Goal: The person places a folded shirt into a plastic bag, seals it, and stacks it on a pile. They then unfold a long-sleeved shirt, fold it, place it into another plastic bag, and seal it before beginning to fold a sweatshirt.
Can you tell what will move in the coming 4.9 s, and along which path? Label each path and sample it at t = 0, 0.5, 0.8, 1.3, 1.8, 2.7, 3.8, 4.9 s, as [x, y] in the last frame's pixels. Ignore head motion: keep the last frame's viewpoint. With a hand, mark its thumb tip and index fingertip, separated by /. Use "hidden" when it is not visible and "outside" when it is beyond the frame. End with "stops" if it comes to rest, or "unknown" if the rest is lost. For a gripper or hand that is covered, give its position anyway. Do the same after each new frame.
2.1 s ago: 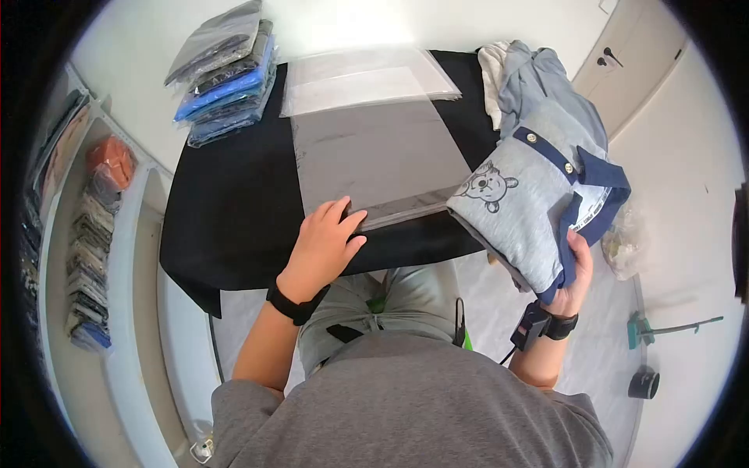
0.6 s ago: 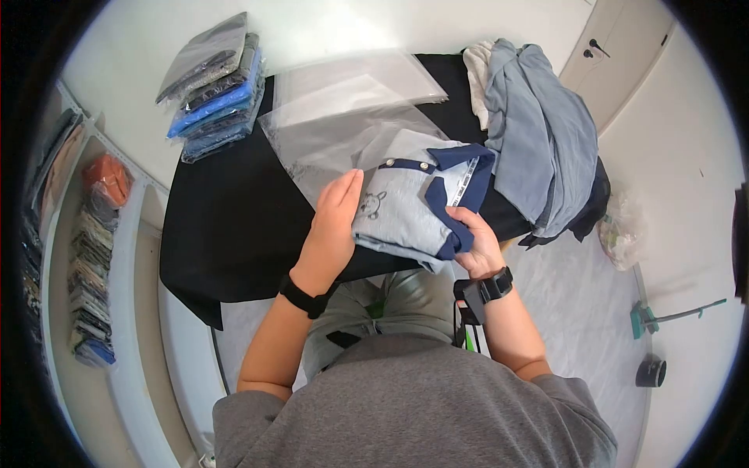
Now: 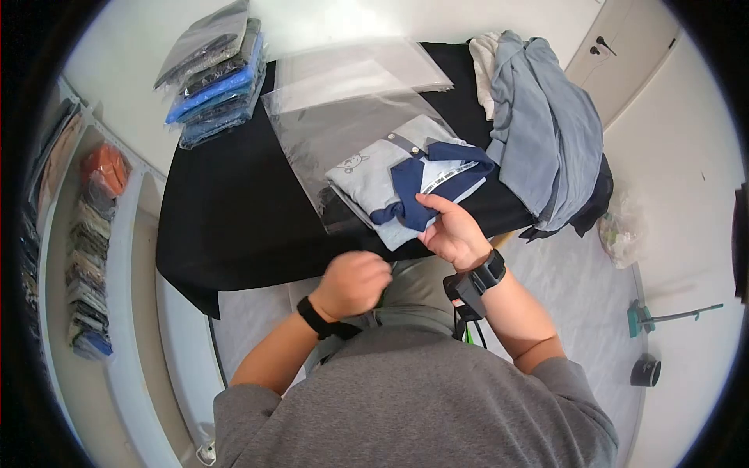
folded gray polo shirt with navy collar: [404, 181] [395, 173] [363, 143] [345, 105] [325, 98] [321, 92] [318, 95] [354, 162]
clear plastic bag: [357, 152] [363, 152] [354, 135] [350, 127] [344, 127] [341, 134] [340, 143] [362, 219]
left hand: [377, 282]/[386, 281] [411, 247]/[408, 235] [411, 238]/[408, 213] [406, 241]/[410, 215] [394, 249]/[406, 220] [393, 250]/[408, 223] [254, 177]/[262, 197] [279, 249]/[286, 212]
right hand: [420, 195]/[414, 193] [404, 190]/[394, 188] [365, 157]/[358, 156] [338, 127]/[345, 122] [322, 101]/[325, 113] [277, 119]/[292, 96] [431, 108]/[433, 131] [444, 209]/[433, 176]

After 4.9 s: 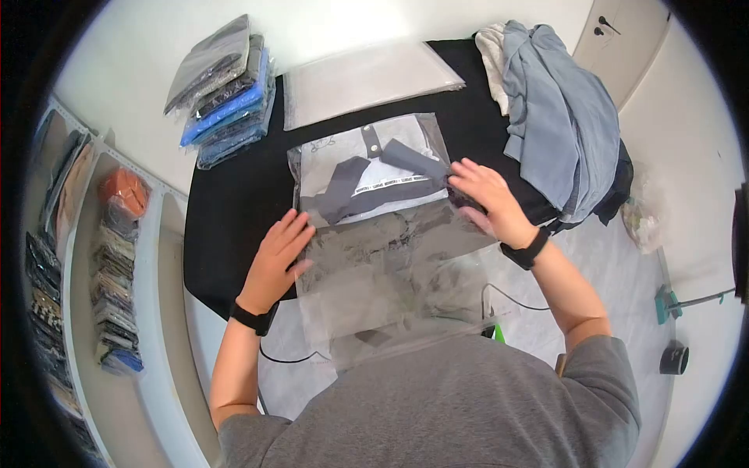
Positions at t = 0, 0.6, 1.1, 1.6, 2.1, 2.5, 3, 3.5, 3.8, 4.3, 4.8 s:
clear plastic bag: [386, 228] [385, 224] [377, 196] [373, 176] [374, 174] [369, 176] [364, 174] [366, 178] stops
left hand: [307, 262]/[310, 227] [301, 253]/[307, 247] [286, 212]/[300, 242] [283, 208]/[299, 238] [290, 206]/[295, 232] [285, 206]/[285, 222] [360, 207]/[352, 167] [359, 207]/[355, 172] [356, 202]/[353, 170] [343, 196]/[343, 162] [347, 197]/[344, 161]
right hand: [467, 212]/[454, 180] [471, 209]/[462, 207] [475, 192]/[464, 195] [474, 170]/[470, 188] [463, 170]/[464, 182] [376, 201]/[368, 177] [385, 196]/[372, 169] unknown

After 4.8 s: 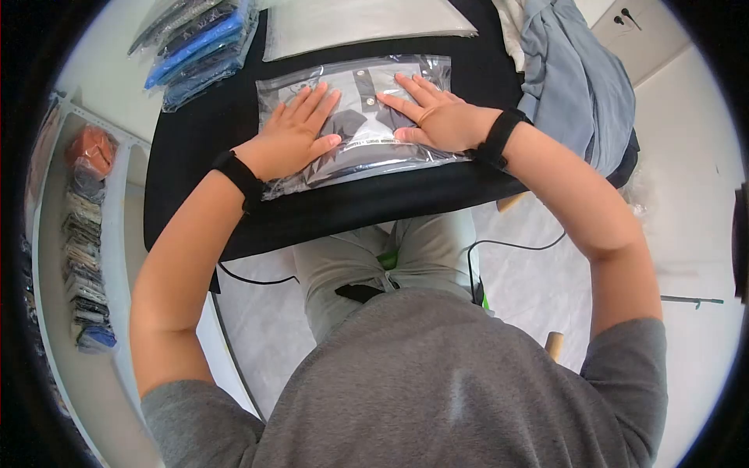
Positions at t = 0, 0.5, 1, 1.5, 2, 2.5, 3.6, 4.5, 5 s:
folded gray polo shirt with navy collar: [363, 123] [362, 120] [359, 119] [301, 116] [313, 88] [332, 125] [336, 129] [320, 130] [234, 16]
clear plastic bag: [363, 119] [362, 118] [359, 116] [307, 110] [316, 91] [335, 128] [340, 131] [320, 131] [234, 20]
left hand: [334, 139]/[334, 96] [305, 182]/[308, 148] [282, 174]/[287, 156] [159, 123]/[196, 107] [214, 133]/[216, 148] [243, 146]/[247, 159] [246, 151]/[246, 161] [235, 135]/[265, 128] [148, 122]/[129, 71]
right hand: [397, 137]/[381, 98] [439, 182]/[422, 143] [466, 182]/[454, 134] [406, 104]/[412, 105] [410, 43]/[405, 60] [425, 111]/[427, 126] [422, 86]/[444, 112] [424, 118]/[413, 108] [474, 84]/[446, 86]

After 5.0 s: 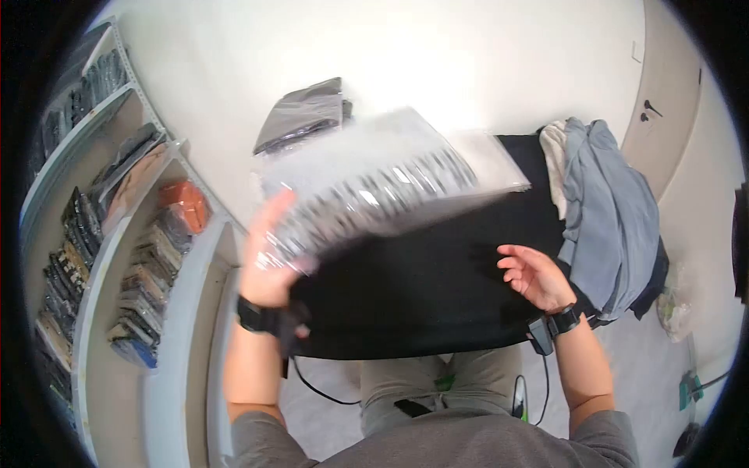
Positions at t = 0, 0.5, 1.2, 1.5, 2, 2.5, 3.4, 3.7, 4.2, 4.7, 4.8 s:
folded gray polo shirt with navy collar: [363, 181] [302, 103] stops
clear plastic bag: [363, 185] [302, 104] stops
light blue long-sleeved shirt: [609, 215] [609, 215] [609, 215] [609, 215] [609, 215] [604, 217] [613, 209] [624, 209] [466, 324] [498, 304] [501, 304]
left hand: [306, 246]/[291, 200] [289, 102]/[284, 101] [311, 116]/[315, 138] [371, 167]/[372, 179] [384, 207]/[386, 213] [388, 207]/[390, 214] [389, 203]/[392, 211] [388, 201]/[397, 202] [384, 288]/[339, 246] [411, 325]/[427, 280] [417, 310]/[430, 284]
right hand: [520, 249]/[501, 250] [528, 254]/[517, 256] [530, 252]/[517, 254] [530, 254]/[518, 253] [588, 191]/[588, 188] [615, 193]/[618, 194] [631, 126]/[620, 125] [654, 16]/[638, 13] [351, 288]/[349, 257] [564, 349]/[558, 328] [545, 376]/[543, 349]

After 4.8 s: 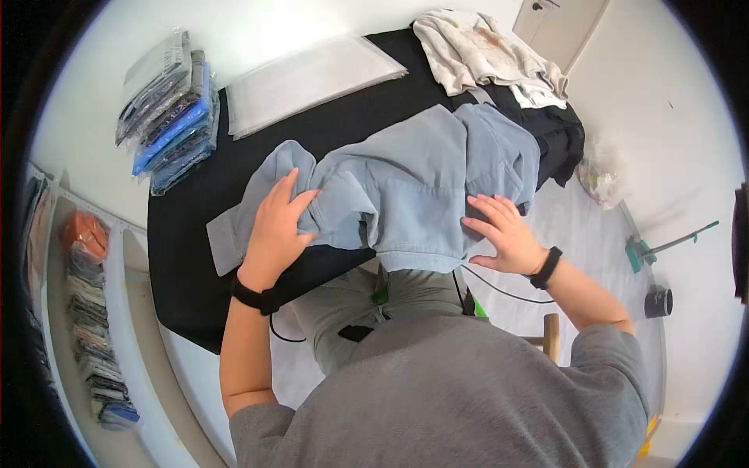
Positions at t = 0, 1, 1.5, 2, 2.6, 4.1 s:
light blue long-sleeved shirt: [404, 193] [251, 35] hidden hidden [370, 147] [307, 161]

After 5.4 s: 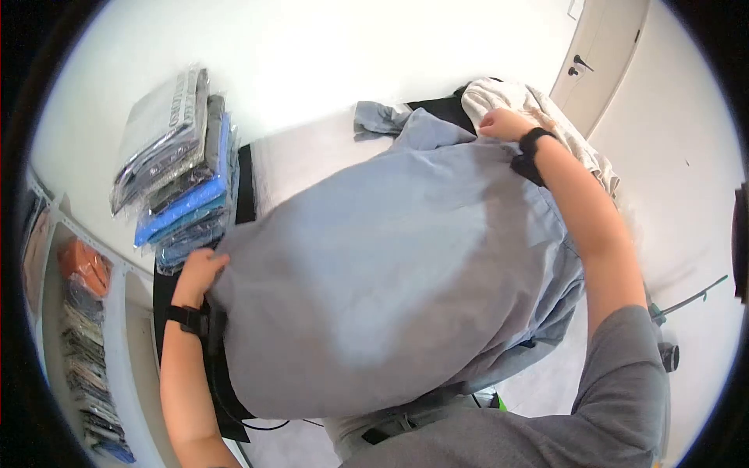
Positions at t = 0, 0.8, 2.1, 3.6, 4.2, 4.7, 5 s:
light blue long-sleeved shirt: [398, 269] [394, 264] [368, 278] [441, 312] [420, 317] [438, 319] [444, 311]
left hand: [224, 253]/[218, 264] [227, 256]/[228, 265] [227, 241]/[228, 250] [314, 413]/[305, 401] [326, 441]/[327, 431] [349, 447]/[350, 436] [347, 454]/[342, 435]
right hand: [479, 131]/[482, 129] [423, 85]/[419, 73] [364, 166]/[372, 164] [590, 299]/[575, 292] [573, 302]/[560, 302] [566, 329]/[562, 321] [571, 328]/[566, 314]

